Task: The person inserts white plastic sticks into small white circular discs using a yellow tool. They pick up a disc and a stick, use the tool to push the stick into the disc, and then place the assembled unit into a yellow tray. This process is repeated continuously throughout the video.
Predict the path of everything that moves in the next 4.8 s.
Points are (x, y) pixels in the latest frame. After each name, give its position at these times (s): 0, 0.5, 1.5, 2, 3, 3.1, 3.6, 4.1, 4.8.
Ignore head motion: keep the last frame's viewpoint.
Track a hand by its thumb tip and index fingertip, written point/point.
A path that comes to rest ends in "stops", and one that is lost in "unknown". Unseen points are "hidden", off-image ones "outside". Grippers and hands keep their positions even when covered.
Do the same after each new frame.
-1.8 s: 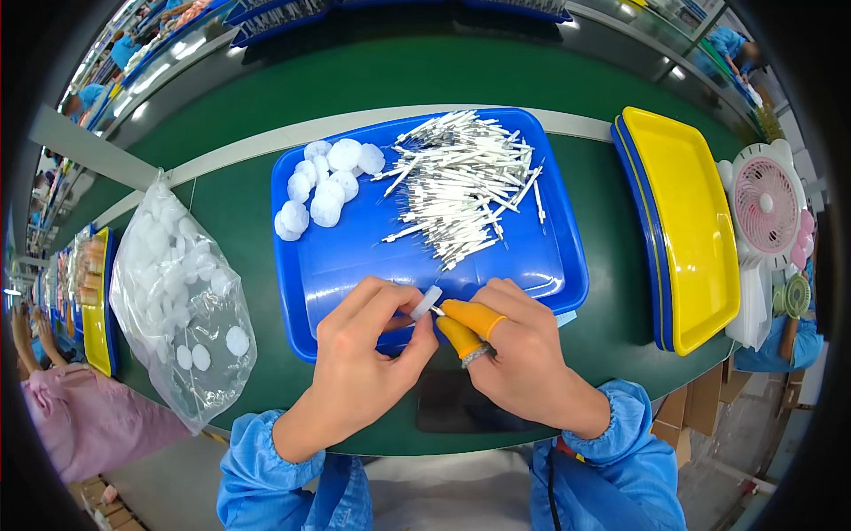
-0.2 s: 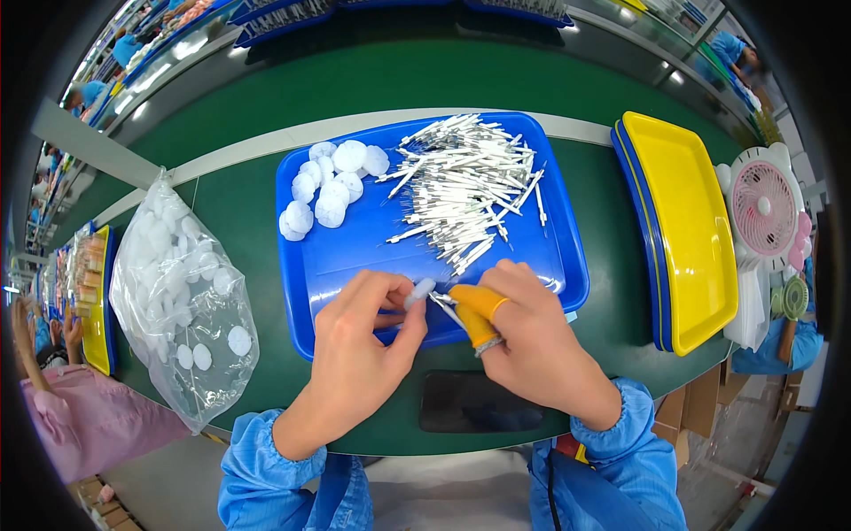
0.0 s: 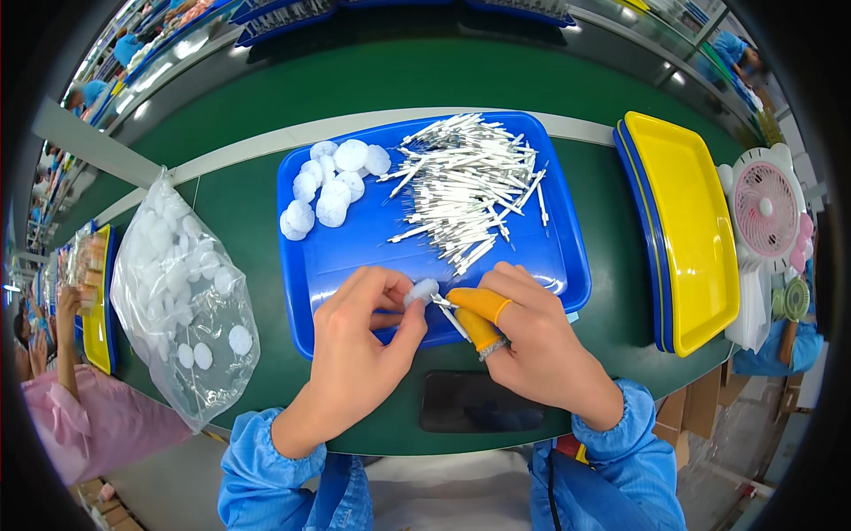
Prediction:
white plastic stick: (453, 321) (451, 322) (445, 325) (449, 321) (433, 321) (428, 324) (422, 342) hidden hidden
white plastic stick: (448, 303) (442, 304) (453, 314) (448, 315) (440, 317) (438, 311) (437, 335) hidden hidden
white plastic stick: hidden hidden (458, 300) (449, 301) (445, 313) (442, 310) (445, 331) hidden hidden
right hand: (488, 344)/(461, 304) (473, 345)/(454, 314) (490, 329)/(472, 299) (487, 336)/(460, 298) (489, 276)/(485, 261) (486, 264)/(481, 255) (480, 342)/(445, 305) (480, 331)/(448, 301) (471, 337)/(450, 303)

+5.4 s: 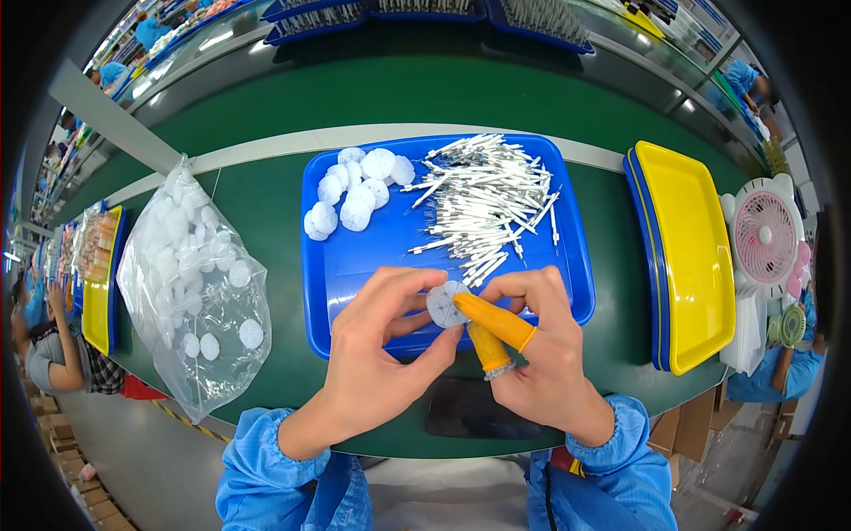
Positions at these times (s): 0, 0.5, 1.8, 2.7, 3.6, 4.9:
white plastic disc: (448, 304) (454, 309) (462, 321) (457, 317) (455, 313) (460, 318)
left hand: (444, 332)/(445, 277) (447, 338)/(446, 279) (457, 350)/(457, 286) (455, 348)/(451, 283) (453, 343)/(447, 277) (457, 349)/(451, 282)
right hand: (492, 345)/(465, 307) (500, 346)/(471, 300) (503, 353)/(473, 317) (505, 364)/(472, 326) (511, 356)/(474, 321) (515, 354)/(489, 317)

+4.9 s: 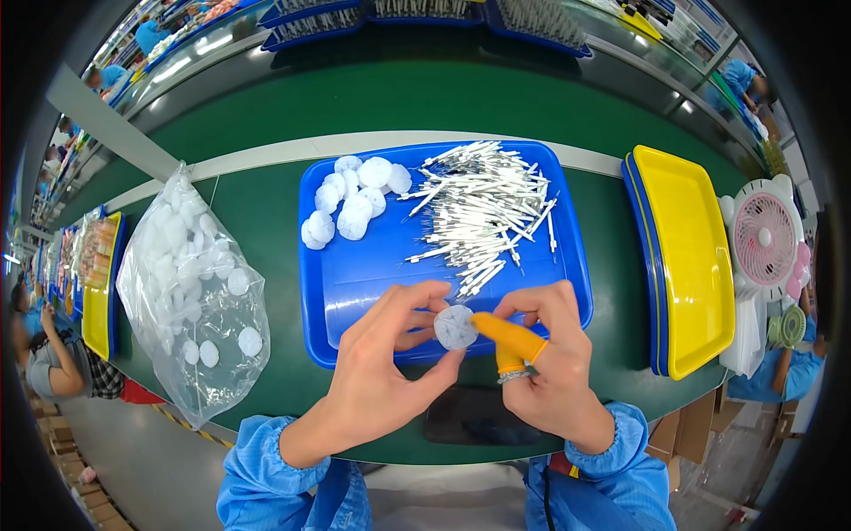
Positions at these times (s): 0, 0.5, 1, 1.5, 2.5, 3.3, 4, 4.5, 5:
white plastic disc: (455, 328) (464, 338) (676, 221) (699, 189) stops
white plastic disc: hidden hidden hidden hidden (340, 208) (436, 300) (432, 307) (436, 323) (421, 299)
white plastic stick: hidden hidden hidden hidden (481, 291) (468, 311) (459, 315) (449, 330) (445, 327)
left hand: (453, 357)/(447, 291) (462, 372)/(453, 293) (447, 361)/(444, 303) (437, 343)/(439, 305) (362, 224)/(353, 192) (435, 314)/(437, 298) (432, 323)/(424, 305) (436, 337)/(433, 318) (416, 313)/(416, 295)
right hand: (512, 361)/(484, 325) (491, 351)/(484, 312) (687, 217)/(681, 207) (710, 185)/(708, 175) (499, 305)/(484, 290) (488, 338)/(472, 298) (478, 341)/(466, 313) (471, 368)/(459, 334) (498, 309)/(487, 293)

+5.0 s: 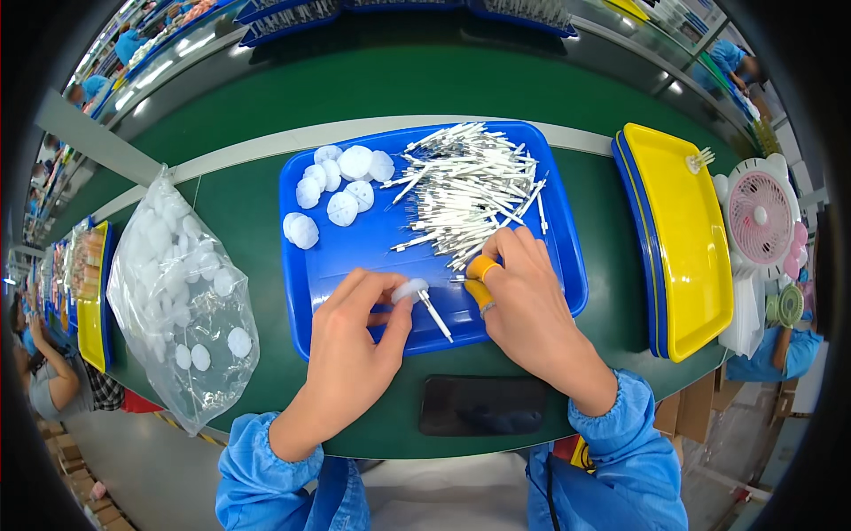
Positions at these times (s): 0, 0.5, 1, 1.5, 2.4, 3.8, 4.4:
white plastic disc: (410, 289) (422, 302) (425, 304) (422, 302) (420, 305) (401, 294) (418, 300)
white plastic stick: (436, 317) (451, 334) hidden hidden (448, 334) (416, 338) (432, 346)
white plastic stick: (468, 279) (446, 312) (440, 311) (434, 308) (455, 330) (427, 329) (440, 338)
white plastic stick: hidden hidden hidden hidden (447, 311) (435, 322) (452, 334)
white plastic stick: hidden hidden hidden hidden hidden (469, 279) (446, 312)
left hand: (405, 304)/(405, 285) (422, 314)/(423, 295) (426, 320)/(420, 305) (417, 317)/(415, 300) (422, 318)/(418, 299) (404, 306)/(399, 294) (410, 312)/(409, 303)
right hand: (490, 295)/(478, 280) (479, 336)/(453, 308) (468, 346)/(450, 321) (466, 324)/(447, 299) (488, 345)/(458, 309) (492, 291)/(480, 274) (488, 342)/(454, 311)

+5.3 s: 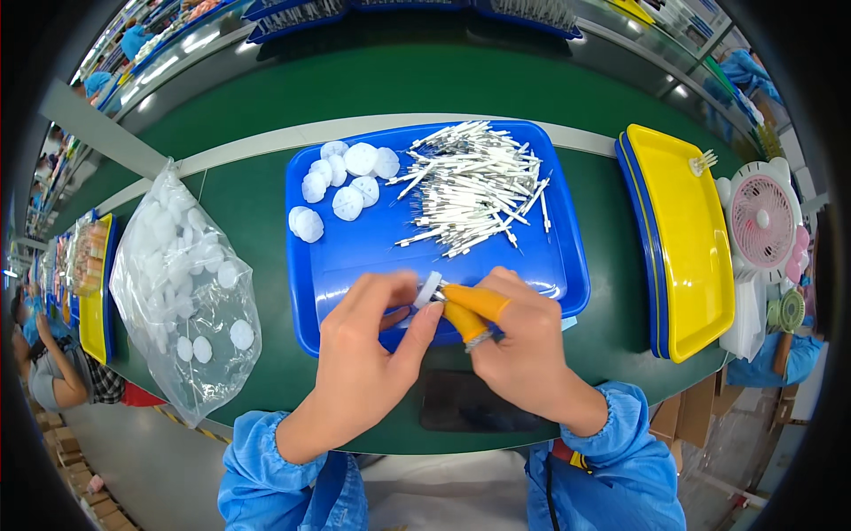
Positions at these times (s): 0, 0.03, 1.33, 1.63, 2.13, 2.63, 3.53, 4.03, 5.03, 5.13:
white plastic disc: (428, 289) (426, 289) (438, 305) (441, 307) (443, 310) (450, 317) (446, 313) (446, 312) (492, 292) (561, 263)
left hand: (427, 312)/(418, 283) (428, 308)/(418, 277) (434, 335)/(430, 270) (435, 337)/(434, 272) (439, 337)/(437, 275) (447, 345)/(446, 279) (446, 343)/(441, 277) (447, 340)/(441, 277) (295, 241)/(288, 214) (296, 244)/(289, 224)
right hand: (471, 336)/(448, 303) (473, 337)/(450, 301) (496, 345)/(461, 303) (497, 341)/(463, 299) (500, 333)/(462, 300) (497, 344)/(462, 303) (499, 343)/(462, 303) (492, 353)/(453, 317) (495, 302)/(497, 281) (570, 263)/(570, 244)

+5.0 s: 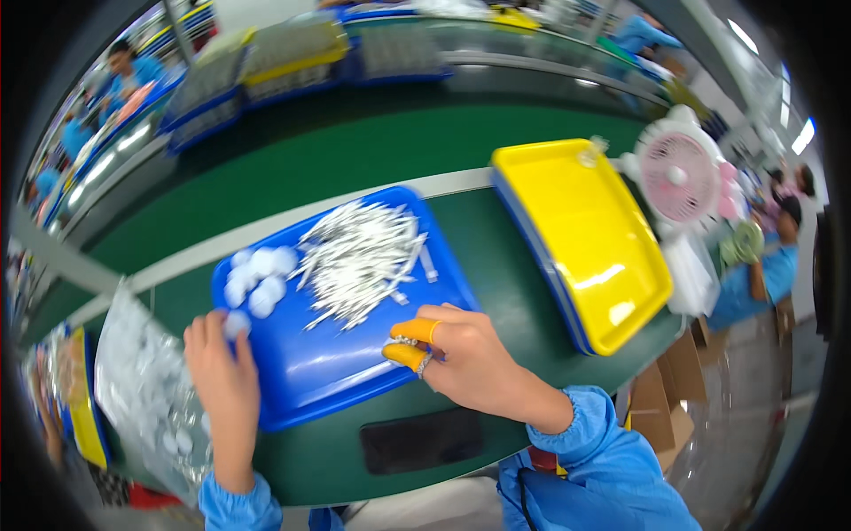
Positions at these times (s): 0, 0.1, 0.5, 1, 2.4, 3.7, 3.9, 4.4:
white plastic disc: (396, 348) (445, 309) (587, 167) (578, 164) stops
white plastic disc: (235, 325) (235, 330) (295, 351) (300, 360) (326, 363) (343, 375) stops
white plastic stick: hidden hidden hidden hidden (397, 346) (361, 378) (358, 372) (377, 392)
left hand: (236, 337)/(224, 316) (238, 340)/(228, 324) (288, 357)/(288, 338) (312, 373)/(296, 348) (329, 364)/(325, 348) (349, 387)/(341, 374) (348, 383)/(341, 368) (347, 381)/(346, 367)
right hand: (400, 356)/(395, 339) (453, 307)/(449, 290) (599, 160)/(593, 147) (598, 175)/(599, 162) (425, 357)/(403, 342) (392, 401)/(370, 381) (383, 390)/(369, 373) (408, 392)/(375, 365)

